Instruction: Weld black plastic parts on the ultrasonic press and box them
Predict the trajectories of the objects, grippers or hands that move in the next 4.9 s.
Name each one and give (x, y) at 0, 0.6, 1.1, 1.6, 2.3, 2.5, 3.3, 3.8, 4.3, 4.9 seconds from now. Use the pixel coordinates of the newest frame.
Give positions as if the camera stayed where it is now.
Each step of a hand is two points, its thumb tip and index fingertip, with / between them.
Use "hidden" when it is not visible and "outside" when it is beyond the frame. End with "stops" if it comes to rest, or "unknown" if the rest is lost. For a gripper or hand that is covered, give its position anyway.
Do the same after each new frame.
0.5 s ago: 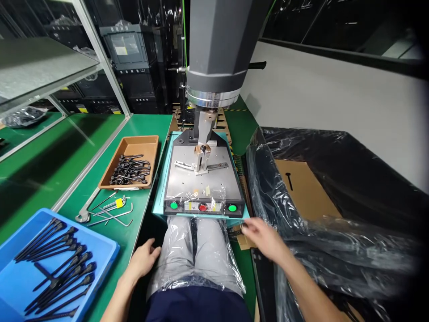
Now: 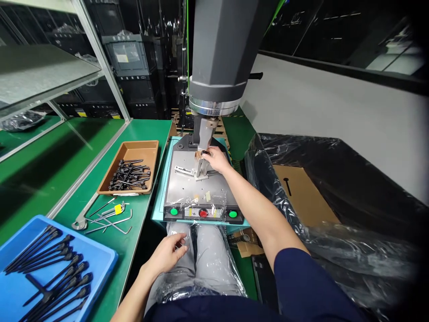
black plastic stem with round head: (203, 156) (203, 154) (207, 226) (199, 238) (193, 237) (193, 236) (192, 236) (192, 233) (191, 228) (184, 219)
left hand: (186, 248)/(188, 237) (190, 246)/(191, 238) (184, 220)/(184, 209) (185, 221)/(186, 214) (180, 220)/(181, 215) (181, 220)/(181, 215) (180, 219)/(182, 213) (182, 217)/(183, 212) (180, 215)/(183, 209) (178, 212)/(181, 205)
right hand: (202, 155)/(201, 153) (201, 154)/(203, 152) (200, 201)/(201, 195) (194, 221)/(190, 228) (191, 236)/(192, 240) (190, 237)/(193, 241) (187, 237)/(192, 238) (188, 234)/(194, 236) (187, 231)/(194, 232) (184, 226)/(184, 229)

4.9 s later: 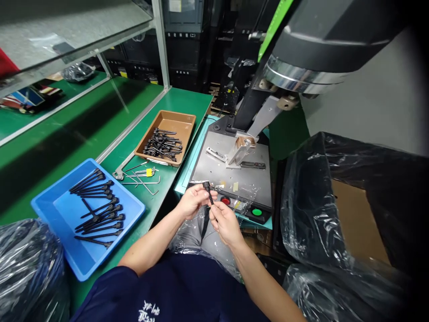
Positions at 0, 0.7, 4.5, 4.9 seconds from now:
black plastic stem with round head: (211, 199) (162, 164) (200, 228) (199, 226)
left hand: (209, 192)/(210, 185) (159, 171)/(165, 163) outside outside
right hand: (211, 205)/(209, 208) (212, 222)/(211, 221) (196, 228)/(196, 224) unknown

